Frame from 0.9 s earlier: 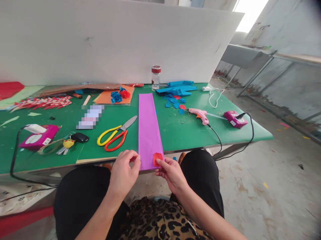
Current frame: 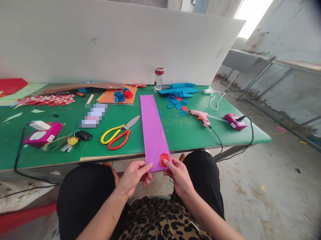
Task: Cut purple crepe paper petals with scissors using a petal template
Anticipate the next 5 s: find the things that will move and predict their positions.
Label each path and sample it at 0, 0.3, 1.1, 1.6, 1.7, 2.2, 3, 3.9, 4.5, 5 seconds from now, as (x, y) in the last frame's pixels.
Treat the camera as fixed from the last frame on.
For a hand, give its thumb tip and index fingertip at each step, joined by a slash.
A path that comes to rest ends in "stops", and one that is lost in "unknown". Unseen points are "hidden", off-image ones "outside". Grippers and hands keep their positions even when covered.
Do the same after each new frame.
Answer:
purple crepe paper strip: (153, 129) (155, 129) (158, 126) (158, 126) (158, 128) (157, 126) (167, 128) stops
red petal template: (165, 160) (165, 161) (167, 149) (163, 145) (154, 140) (136, 142) stops
left hand: (156, 164)/(152, 174) (156, 161)/(152, 174) (163, 147)/(165, 150) (159, 141)/(161, 144) (153, 138)/(154, 141) (137, 134)/(138, 134) (169, 153)/(167, 154) (167, 163)/(176, 162) (164, 158)/(170, 159) (159, 154)/(165, 155)
right hand: (164, 160)/(164, 163) (162, 162)/(163, 166) (172, 160)/(167, 164) (168, 165)/(169, 172) (170, 169)/(174, 171) (168, 160)/(164, 156) (192, 151)/(186, 149) (184, 158)/(180, 159) (186, 161)/(187, 147) (182, 158)/(177, 152)

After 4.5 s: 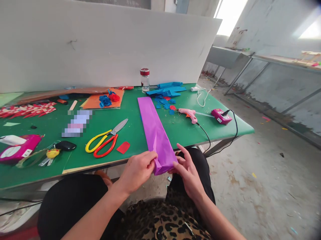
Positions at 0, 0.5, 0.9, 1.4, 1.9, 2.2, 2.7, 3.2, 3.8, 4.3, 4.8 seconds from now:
red petal template: (123, 147) (123, 147) (123, 147) (123, 147) (123, 147) (123, 147) (123, 147) (124, 146) (151, 165) (153, 168) (155, 169)
left hand: (153, 161)/(158, 162) (146, 158)/(152, 159) (152, 170)/(160, 167) (153, 170)/(158, 175) (149, 160)/(156, 151) (147, 163)/(162, 158) (118, 151)/(121, 152) (121, 150)/(122, 155) (149, 172)/(151, 178) (150, 160)/(152, 162) (154, 163)/(152, 166)
right hand: (173, 162)/(174, 148) (170, 160)/(165, 154) (170, 162)/(163, 155) (170, 162)/(163, 158) (173, 164)/(173, 150) (165, 158)/(166, 156) (163, 157)/(160, 159) (161, 162)/(160, 160) (156, 165)/(152, 166) (156, 167)/(155, 169) (160, 164)/(156, 168)

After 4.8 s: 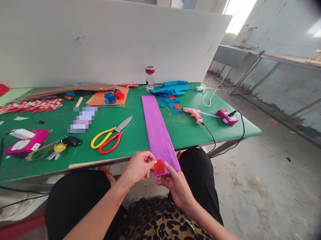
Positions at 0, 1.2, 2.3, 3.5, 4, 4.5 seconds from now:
red petal template: (159, 167) (159, 169) (157, 172) (171, 165) (176, 165) (176, 166)
left hand: (158, 161)/(156, 165) (157, 162)/(157, 167) (161, 165)/(156, 171) (107, 143)/(105, 136) unknown
right hand: (165, 163)/(160, 167) (159, 168)/(157, 173) (158, 172)/(157, 176) (171, 164)/(173, 163) (177, 164)/(179, 164) (177, 164)/(178, 163)

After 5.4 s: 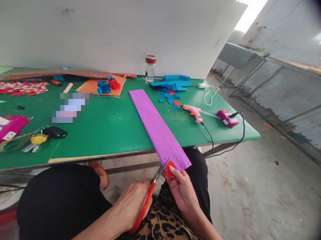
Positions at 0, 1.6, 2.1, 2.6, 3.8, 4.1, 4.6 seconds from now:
scissors with red and yellow handles: (154, 181) (153, 183) (131, 173) (160, 167) (143, 189) (151, 184) (154, 183)
left hand: (147, 196)/(148, 199) (147, 197)/(148, 203) (131, 185)/(133, 185) (158, 180)/(163, 172) (131, 201)/(136, 196) (141, 195)/(144, 195) (143, 197)/(147, 197)
right hand: (171, 166)/(172, 162) (172, 169)/(173, 164) (176, 168)/(176, 160) (174, 169)/(174, 164) (172, 169)/(176, 173) (173, 169)/(176, 171) (175, 168)/(175, 161)

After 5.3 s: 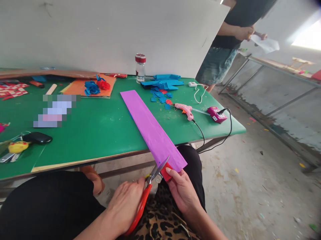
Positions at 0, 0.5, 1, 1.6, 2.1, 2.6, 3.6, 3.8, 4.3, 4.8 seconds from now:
purple crepe paper strip: (150, 126) (152, 125) (152, 126) (153, 127) (151, 127) (151, 127) (144, 127) (137, 128) (139, 127) (143, 128)
red petal template: (167, 171) (168, 171) (169, 171) (168, 173) (166, 175) (165, 174) (151, 170) (138, 168) (143, 171) (152, 171)
scissors with red and yellow handles: (149, 180) (148, 180) (149, 181) (148, 179) (147, 181) (149, 180) (129, 165) (119, 154) (126, 154) (135, 155)
left hand: (139, 195)/(143, 193) (137, 194)/(143, 195) (137, 198)/(142, 197) (136, 197)/(143, 190) (135, 195)/(143, 191) (138, 197)/(143, 196) (136, 177)/(135, 172) (136, 163)/(132, 160) (143, 164)/(136, 157) (151, 165)/(146, 159)
right hand: (168, 168)/(169, 161) (169, 167)/(171, 161) (171, 167)/(172, 156) (169, 168)/(171, 157) (167, 169)/(168, 162) (166, 168)/(168, 162) (153, 166)/(155, 160) (141, 165)/(143, 159) (145, 168)/(146, 163) (152, 166)/(153, 161)

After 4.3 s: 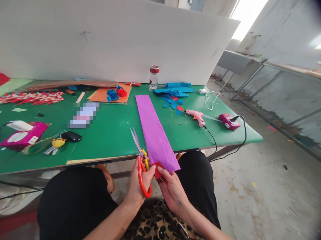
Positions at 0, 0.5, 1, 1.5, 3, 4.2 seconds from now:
purple crepe paper strip: (154, 130) (157, 130) (158, 130) (159, 130) (160, 131) (162, 133)
red petal template: (157, 170) (165, 172) (168, 173) (170, 172) (170, 177) (172, 179)
scissors with red and yellow handles: (141, 154) (149, 155) (152, 156) (146, 188) (154, 181) (152, 181)
left hand: (157, 164)/(150, 157) (164, 165)/(160, 160) (163, 167)/(160, 163) (138, 203)/(140, 200) (145, 192)/(148, 194) (139, 188)/(146, 190)
right hand: (159, 168)/(160, 163) (166, 166)/(166, 162) (168, 165)/(168, 161) (171, 163)/(171, 159) (170, 166)/(172, 157) (172, 169)/(174, 159)

